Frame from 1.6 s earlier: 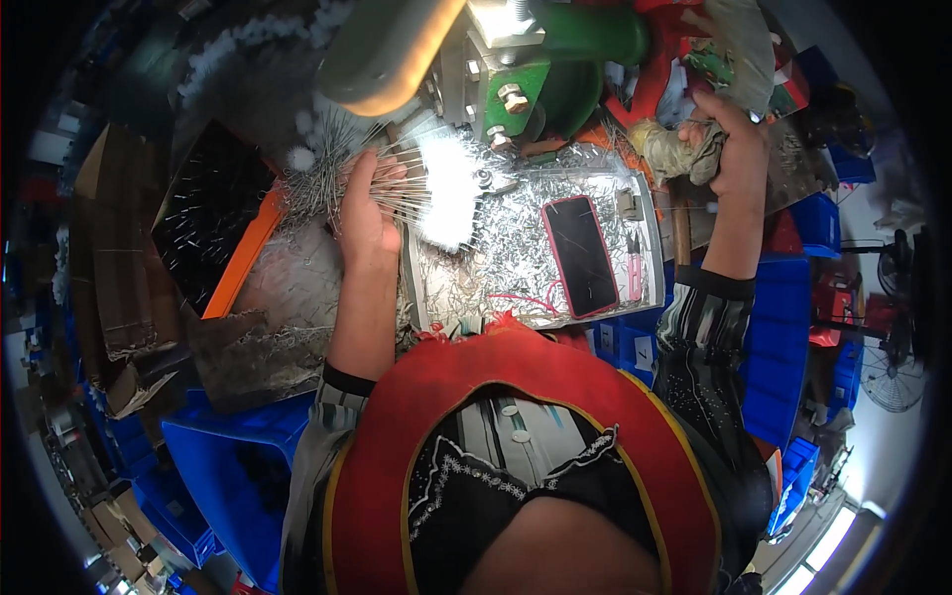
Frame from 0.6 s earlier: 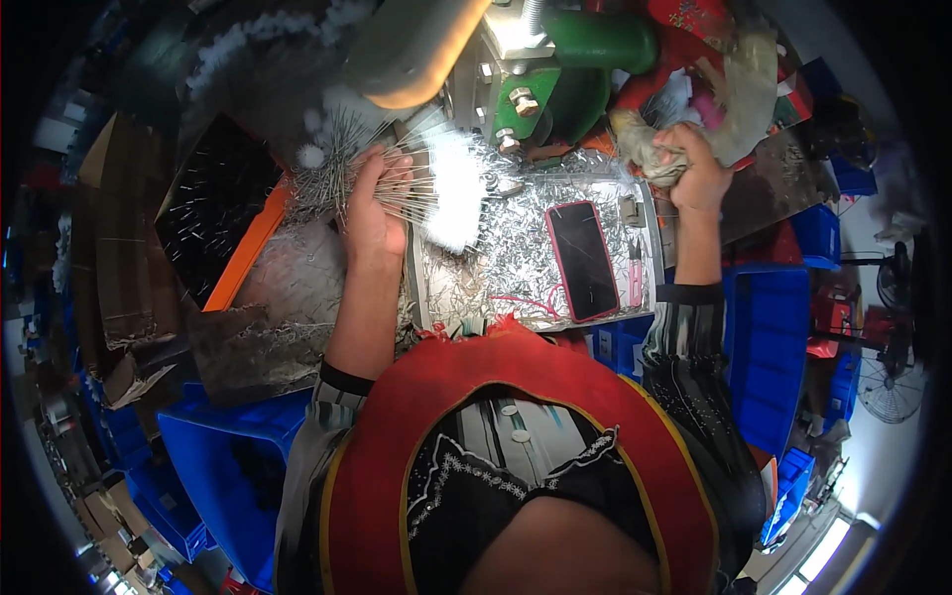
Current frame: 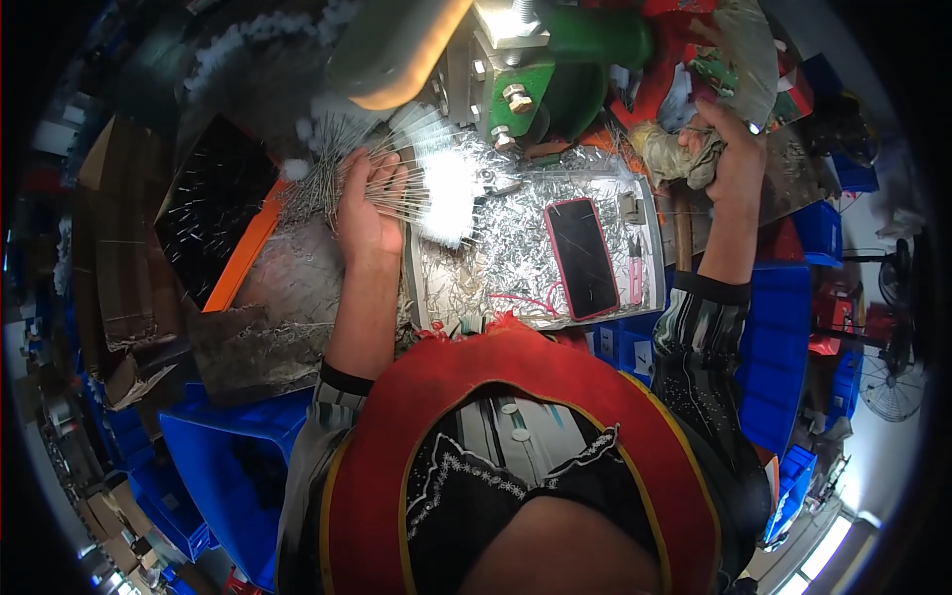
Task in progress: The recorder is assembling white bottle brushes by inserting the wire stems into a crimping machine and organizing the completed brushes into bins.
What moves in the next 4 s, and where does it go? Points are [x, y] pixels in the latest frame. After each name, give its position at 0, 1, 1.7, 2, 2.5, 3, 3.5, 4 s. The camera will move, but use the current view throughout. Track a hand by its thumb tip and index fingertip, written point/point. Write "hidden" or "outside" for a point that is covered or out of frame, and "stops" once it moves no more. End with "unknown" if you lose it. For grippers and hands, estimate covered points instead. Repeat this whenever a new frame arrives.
bunch of white wire-stem brushes: [424, 183] [434, 183] [436, 185] [435, 186] [443, 187] [436, 179] stops
cloth-wrapped press lever: [690, 155] [696, 157] [667, 157] [691, 156] [681, 158] [682, 157] [690, 159] [670, 154]
left hand: [362, 160]/[365, 150] [373, 150]/[369, 142] [376, 150]/[371, 141] [373, 150]/[370, 141] [401, 167]/[399, 153] [392, 166]/[386, 156] stops
right hand: [700, 109]/[701, 115] [708, 103]/[707, 114] [685, 126]/[680, 126] [704, 113]/[701, 116] [700, 114]/[696, 121] [697, 116]/[698, 113] [705, 113]/[703, 117] [691, 120]/[686, 123]

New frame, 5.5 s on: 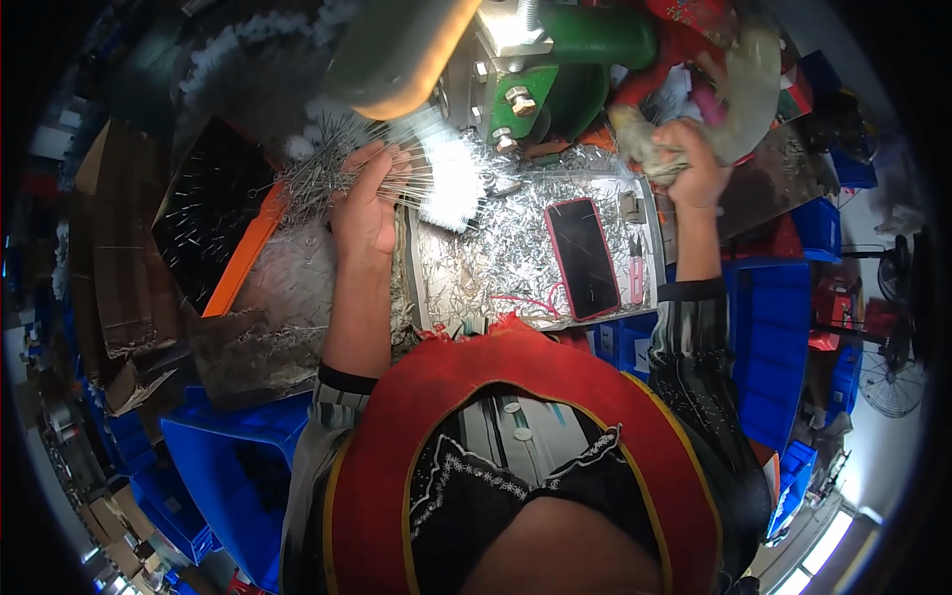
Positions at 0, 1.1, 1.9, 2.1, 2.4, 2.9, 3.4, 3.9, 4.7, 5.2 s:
cloth-wrapped press lever: [657, 153] [673, 153] [655, 152] [674, 155] [682, 156] [654, 150] [679, 155] [683, 154] [660, 153] [692, 156]
left hand: [384, 157]/[377, 146] [372, 156]/[366, 145] [381, 150]/[374, 142] [376, 147]/[370, 139] [377, 142]/[369, 136] [378, 136]/[371, 131] [380, 153]/[383, 149] [376, 156]/[379, 151] stops
right hand: [679, 122]/[677, 126] [692, 118]/[688, 120] [677, 122]/[671, 121] [694, 116]/[688, 119] [702, 114]/[697, 119] [674, 131]/[673, 132] [696, 115]/[692, 115] [700, 111]/[696, 118] [672, 125]/[672, 129] [705, 106]/[703, 113]

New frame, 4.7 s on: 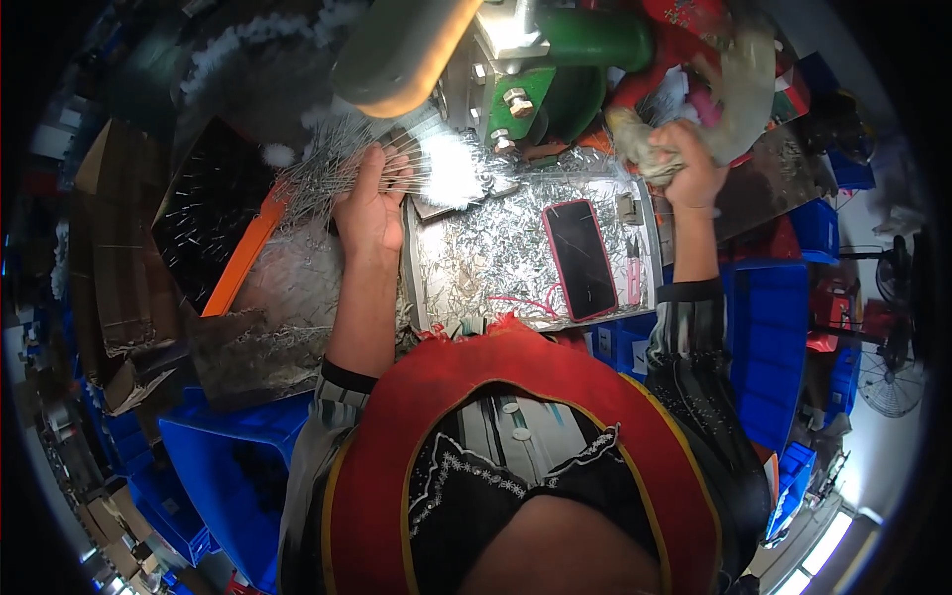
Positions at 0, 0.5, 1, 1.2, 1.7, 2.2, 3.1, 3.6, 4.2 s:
bunch of white wire-stem brushes: [424, 164] [421, 168] [422, 164] [421, 163] [420, 161] [408, 154] [405, 155] [415, 151] [407, 154]
cloth-wrapped press lever: [656, 155] [688, 157] [660, 155] [677, 157] [660, 156] [676, 157] [672, 157] [655, 156] [686, 156]
left hand: [375, 155]/[377, 149] [371, 159]/[369, 150] [377, 154]/[373, 146] [376, 153]/[370, 146] [397, 158]/[392, 153] [387, 164]/[380, 155] [389, 159]/[380, 150] [395, 154]/[388, 144] [387, 161]/[377, 149]
right hand: [668, 127]/[667, 131] [701, 108]/[699, 114] [678, 127]/[674, 130] [697, 112]/[690, 120] [680, 127]/[676, 128] [689, 117]/[686, 117] [691, 116]/[687, 121] [676, 128]/[674, 128] [698, 105]/[697, 120]

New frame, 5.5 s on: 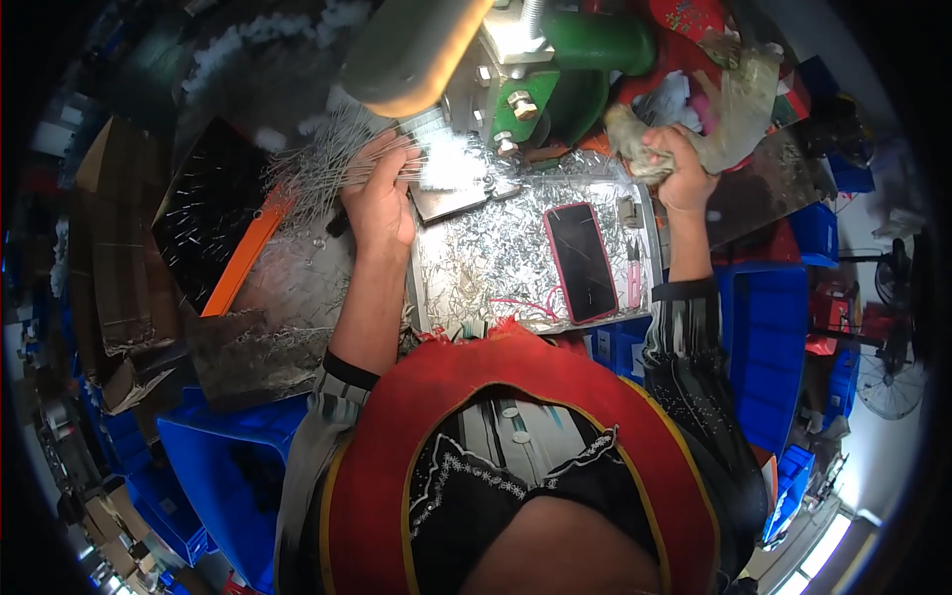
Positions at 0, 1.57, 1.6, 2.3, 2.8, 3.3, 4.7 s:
bunch of white wire-stem brushes: [414, 150] [398, 139] [397, 139] [399, 142] [391, 141] stops
cloth-wrapped press lever: [647, 156] [662, 160] [662, 159] [690, 158] [671, 158] [656, 159] [681, 161]
right hand: [673, 133]/[668, 133] [673, 135]/[670, 135] [678, 131]/[675, 131] [701, 109]/[699, 121] [691, 121]/[687, 122] [677, 130]/[672, 135] [699, 118]/[694, 121]

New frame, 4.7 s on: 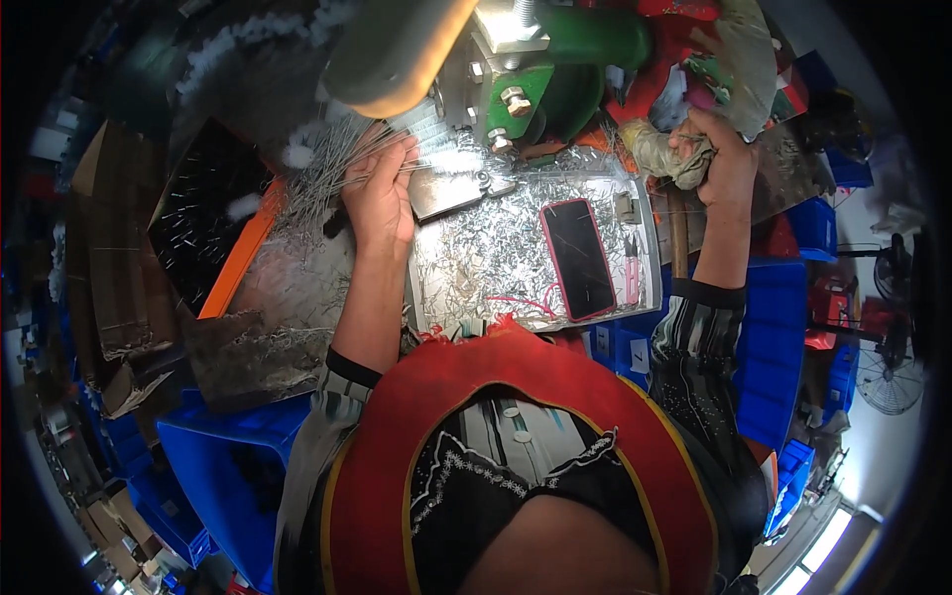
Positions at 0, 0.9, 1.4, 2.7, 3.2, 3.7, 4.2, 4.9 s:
bunch of white wire-stem brushes: [387, 134] [373, 133] [366, 136] [347, 132] [340, 132] [333, 135] [332, 166] [332, 166]
cloth-wrapped press lever: [680, 156] [676, 156] [683, 154] [670, 156] [679, 156] [673, 155] [633, 144] [647, 148]
single white wire-stem brush: [244, 205] [244, 205] [244, 205] [244, 205] [244, 205] [244, 205] [244, 205] [270, 282]
left hand: [399, 145]/[387, 130] [405, 142]/[400, 136] [412, 140]/[403, 134] [371, 135]/[374, 134] [360, 134]/[365, 132] [359, 133]/[363, 131] [360, 198]/[375, 193] [294, 278]/[286, 255]
right hand: [698, 113]/[692, 116] [693, 115]/[688, 115] [694, 113]/[690, 122] [690, 117]/[685, 120] [697, 116]/[691, 119] [691, 123]/[687, 124] [655, 149]/[648, 145] [365, 245]/[382, 217]

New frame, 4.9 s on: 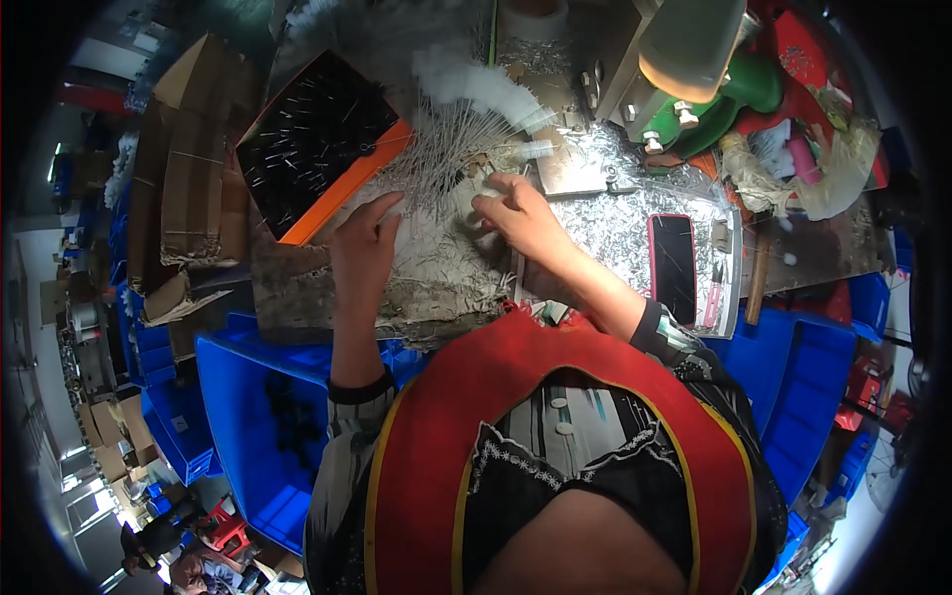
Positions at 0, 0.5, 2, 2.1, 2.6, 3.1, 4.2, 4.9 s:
bunch of white wire-stem brushes: [469, 122] [460, 117] [468, 125] [474, 123] [478, 125] [474, 116] [447, 107] [379, 212]
single white wire-stem brush: [390, 213] [386, 41] hidden hidden hidden hidden hidden hidden
left hand: [399, 219]/[395, 194] [401, 64]/[383, 58] [367, 235]/[365, 224] [363, 234]/[361, 224] [321, 243]/[327, 242] [421, 134]/[419, 129] [483, 139]/[471, 131] [423, 187]/[395, 162]
right hand: [482, 204]/[498, 182] [461, 157]/[456, 175] [467, 142]/[460, 138] [470, 140]/[462, 138] [462, 144]/[461, 129] [470, 146]/[464, 137] [453, 185]/[461, 162] [435, 126]/[423, 97]

